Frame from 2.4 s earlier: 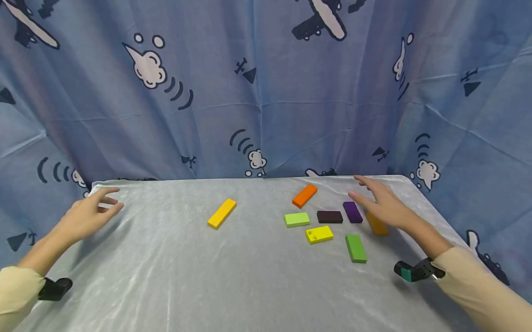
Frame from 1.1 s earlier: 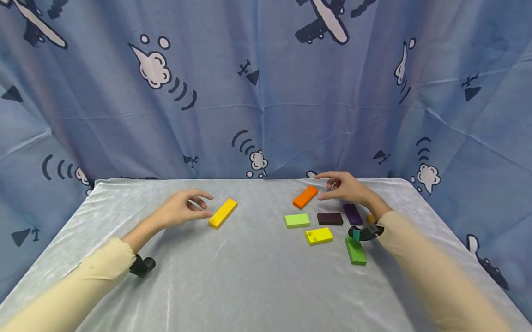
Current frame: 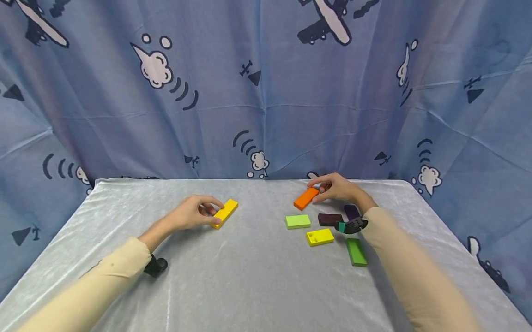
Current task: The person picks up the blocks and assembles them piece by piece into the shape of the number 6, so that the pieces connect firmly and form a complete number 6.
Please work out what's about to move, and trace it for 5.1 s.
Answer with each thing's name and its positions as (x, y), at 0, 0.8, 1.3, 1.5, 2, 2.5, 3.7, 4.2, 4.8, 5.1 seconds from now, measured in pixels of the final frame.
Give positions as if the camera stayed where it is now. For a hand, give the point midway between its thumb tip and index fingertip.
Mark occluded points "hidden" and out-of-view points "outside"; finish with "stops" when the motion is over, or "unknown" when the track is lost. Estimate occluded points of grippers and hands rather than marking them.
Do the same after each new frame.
orange block: (307, 197) (306, 197) (301, 194) (299, 192) (293, 190) (281, 188) (258, 189) (253, 190) (250, 192) (249, 193)
right hand: (320, 194) (320, 194) (316, 192) (315, 190) (309, 188) (297, 185) (272, 185) (267, 186) (265, 188) (264, 189)

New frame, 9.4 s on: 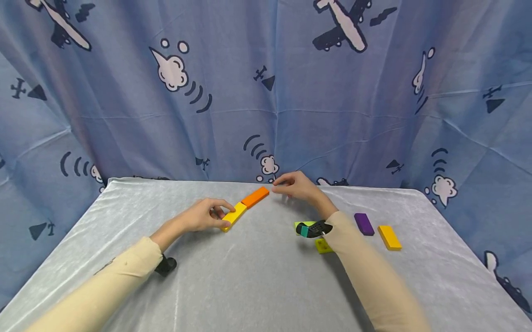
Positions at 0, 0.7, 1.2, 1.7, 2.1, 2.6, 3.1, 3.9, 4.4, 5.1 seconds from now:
right hand: (282, 188) (301, 190) (316, 196) (326, 208) (329, 218) (326, 225) (320, 227) (316, 229) (314, 225) (310, 228)

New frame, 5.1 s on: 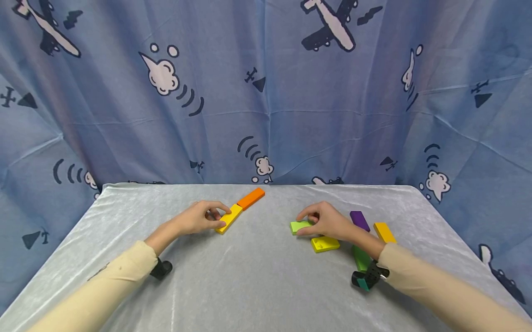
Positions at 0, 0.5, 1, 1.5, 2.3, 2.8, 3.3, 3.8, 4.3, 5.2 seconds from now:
light green block: (302, 227) (301, 227) (298, 226) (294, 221) (281, 221) (270, 222) (262, 224) (251, 226) (238, 232) (233, 238)
right hand: (305, 227) (302, 228) (300, 226) (297, 222) (286, 221) (273, 223) (265, 225) (253, 228) (241, 234) (234, 239)

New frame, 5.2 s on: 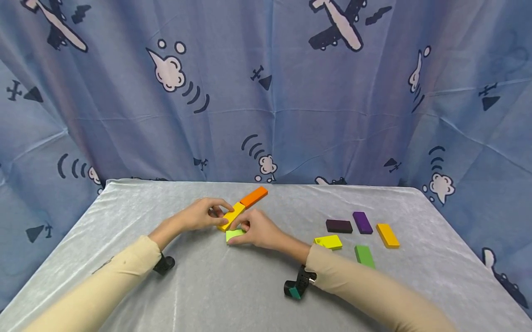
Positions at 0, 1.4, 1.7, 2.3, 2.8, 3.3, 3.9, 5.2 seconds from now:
right hand: (238, 237) (249, 236) (251, 233) (290, 223) (325, 226) (343, 233) (348, 240) (337, 242)

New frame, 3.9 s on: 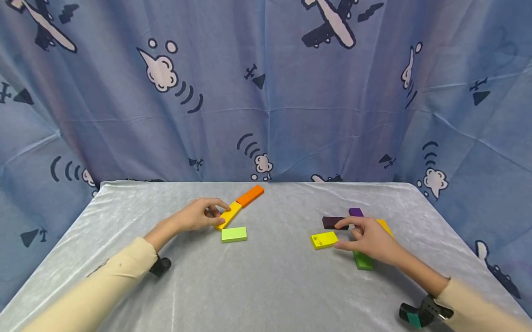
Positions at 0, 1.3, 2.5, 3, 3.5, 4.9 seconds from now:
yellow block with dark marks: (324, 240) (324, 240) (324, 240) (324, 240) (325, 237) (300, 239)
right hand: (343, 237) (333, 239) (336, 242) (338, 241) (338, 239) (313, 240)

